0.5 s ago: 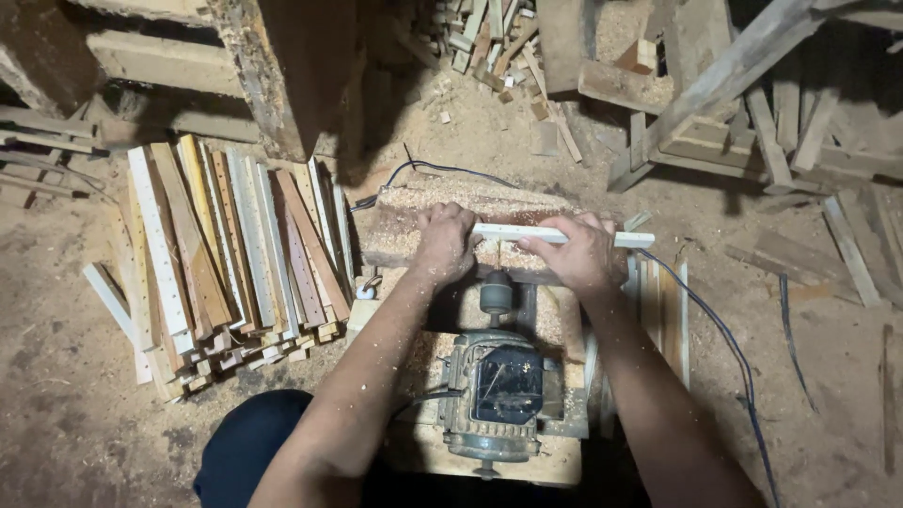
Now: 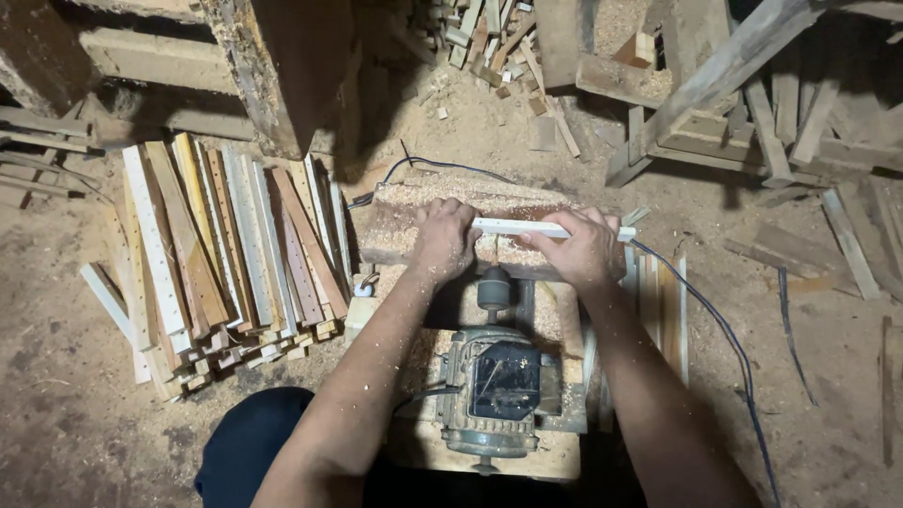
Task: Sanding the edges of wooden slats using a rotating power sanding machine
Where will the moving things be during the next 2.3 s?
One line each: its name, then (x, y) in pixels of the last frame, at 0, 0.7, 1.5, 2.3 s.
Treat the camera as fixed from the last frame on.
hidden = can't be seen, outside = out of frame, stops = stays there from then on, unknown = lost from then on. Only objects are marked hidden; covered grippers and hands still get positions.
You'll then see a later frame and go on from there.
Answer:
pale wooden slat: (532, 229) (516, 227) (505, 224) (495, 231)

